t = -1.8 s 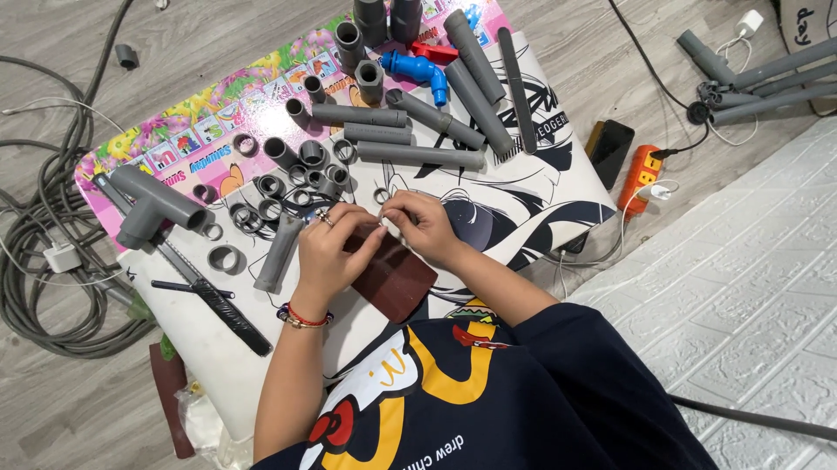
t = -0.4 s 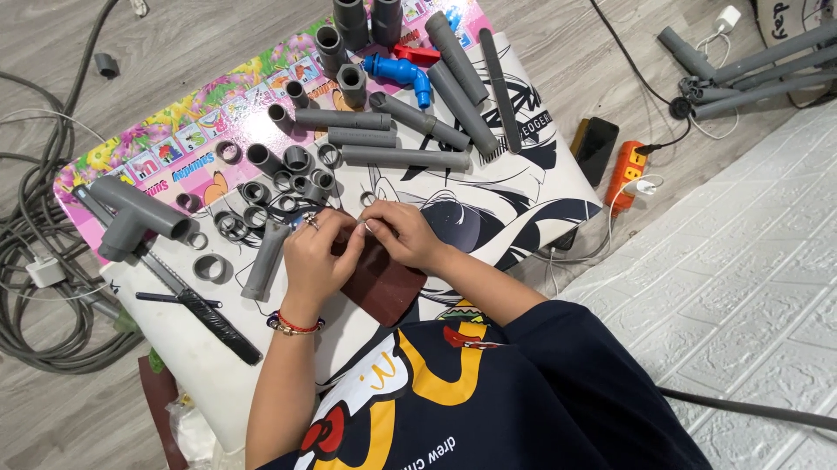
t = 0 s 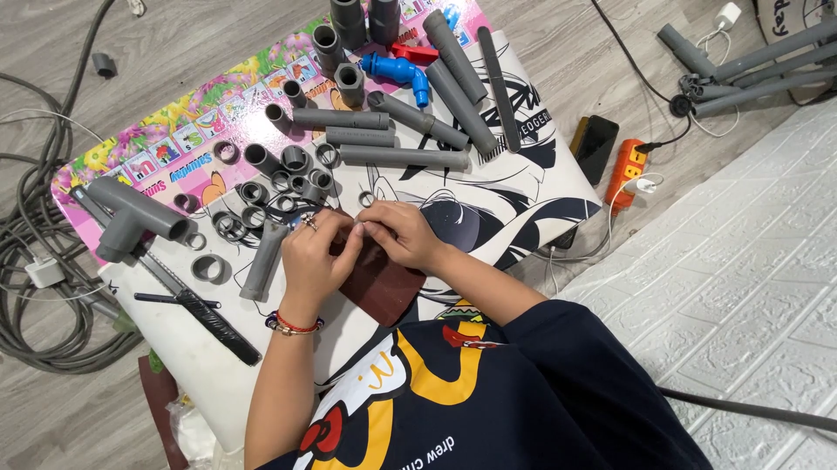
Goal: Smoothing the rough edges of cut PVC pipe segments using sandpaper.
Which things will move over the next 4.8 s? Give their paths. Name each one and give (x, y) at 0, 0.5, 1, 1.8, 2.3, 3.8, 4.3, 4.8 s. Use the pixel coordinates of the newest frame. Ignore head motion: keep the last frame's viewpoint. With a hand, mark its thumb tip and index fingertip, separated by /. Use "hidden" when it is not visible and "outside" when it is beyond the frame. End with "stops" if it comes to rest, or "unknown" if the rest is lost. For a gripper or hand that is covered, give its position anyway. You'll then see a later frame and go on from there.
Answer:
left hand: (362, 223)/(352, 230) (361, 225)/(356, 228) (355, 227)/(358, 222) (362, 226)/(350, 228) (352, 225)/(350, 229) (362, 254)/(335, 243) (369, 261)/(341, 249) (376, 264)/(348, 249)
right hand: (367, 221)/(352, 219) (369, 219)/(357, 220) (367, 221)/(358, 218) (368, 222)/(368, 220) (367, 226)/(368, 222) (364, 214)/(362, 213) (355, 227)/(355, 229) (379, 249)/(378, 248)

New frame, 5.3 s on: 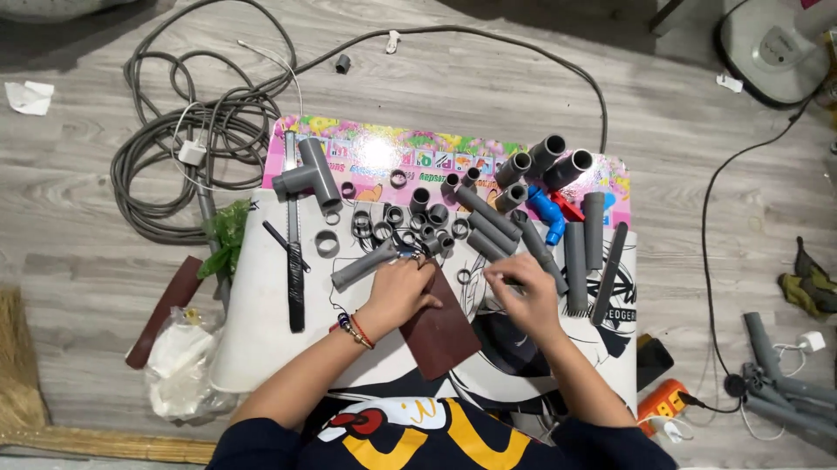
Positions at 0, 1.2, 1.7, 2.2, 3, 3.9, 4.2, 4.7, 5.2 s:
small thin gray PVC ring: hidden (481, 271) (474, 262) (467, 258) hidden (475, 276) stops
long flat dark file: (609, 274) (609, 274) (609, 274) (613, 265) (535, 241) (508, 287) (504, 293) stops
left hand: (439, 307)/(426, 281) (477, 274)/(475, 274) (469, 258)/(475, 259) (462, 253)/(466, 250) (461, 258)/(461, 262) (470, 280)/(471, 277) (473, 287)/(474, 277) (478, 279)/(474, 260) (472, 276)/(473, 273)
right hand: (487, 278)/(485, 279) (485, 266)/(492, 235) (538, 235)/(541, 218) (611, 247)/(630, 246) (544, 244)/(545, 233) (482, 267)/(482, 266) (477, 273)/(479, 268) (476, 275)/(476, 271) (476, 279)/(475, 265)

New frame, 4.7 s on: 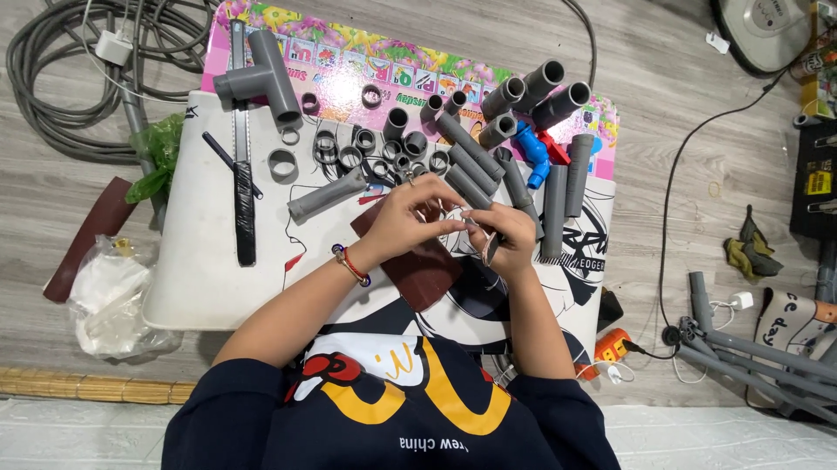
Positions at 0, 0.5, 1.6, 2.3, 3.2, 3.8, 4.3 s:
small thin gray PVC ring: (466, 217) (469, 218) (462, 214) (459, 211) (443, 222) (448, 221) hidden
long flat dark file: (492, 245) (496, 247) (490, 247) (485, 245) (464, 228) (469, 229) (627, 199)
left hand: (465, 226)/(463, 204) (462, 222)/(464, 218) (459, 217)/(457, 214) (456, 213)/(456, 209) (450, 214)/(454, 214) (448, 202)/(450, 218) (454, 193)/(459, 197)
right hand: (465, 221)/(465, 217) (464, 226)/(465, 210) (463, 216)/(467, 212) (459, 211)/(463, 207) (444, 233)/(461, 205) (450, 235)/(457, 213) (601, 188)/(633, 191)

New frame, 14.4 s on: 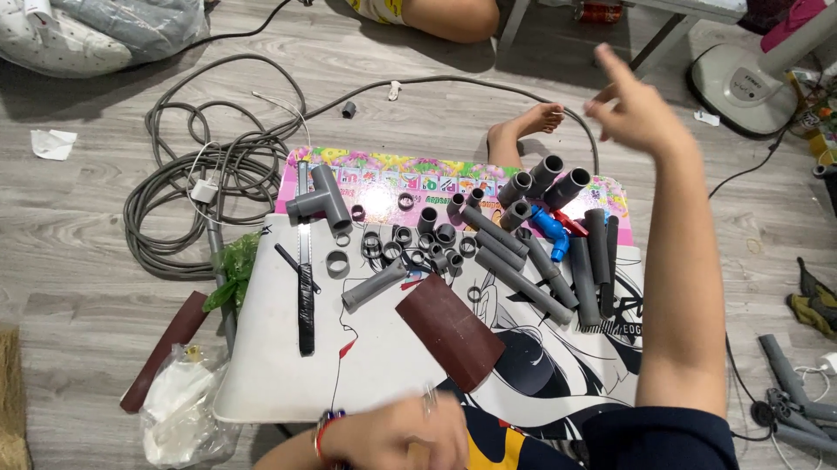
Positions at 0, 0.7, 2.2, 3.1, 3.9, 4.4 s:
small thin gray PVC ring: hidden hidden (480, 282) (479, 275) (466, 280) (458, 282)
left hand: (448, 458)/(432, 468) (461, 270)/(470, 283) outside/(593, 450) (511, 354)/(584, 321) (578, 167)/(558, 133) (616, 340)/(615, 338)
right hand: (589, 111)/(602, 47) (463, 300)/(454, 266) (482, 277)/(477, 274) (499, 282)/(485, 276) (479, 278)/(481, 281) (466, 287)/(459, 282)

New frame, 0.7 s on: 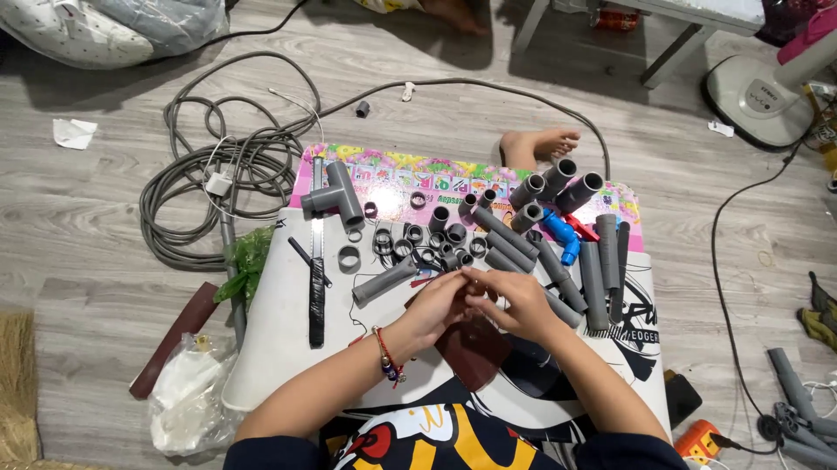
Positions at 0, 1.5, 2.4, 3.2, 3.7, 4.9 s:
small thin gray PVC ring: hidden (487, 282) (486, 275) (473, 279) (464, 281) hidden
left hand: (468, 269)/(477, 282) outside/(604, 456) (521, 355)/(597, 324) (592, 169)/(572, 134) (622, 346)/(622, 345) (506, 298)/(533, 250)
right hand: (470, 300)/(462, 264) (490, 277)/(485, 273) (507, 283)/(492, 276) (487, 277)/(488, 281) (472, 286)/(466, 281) (514, 252)/(510, 248)

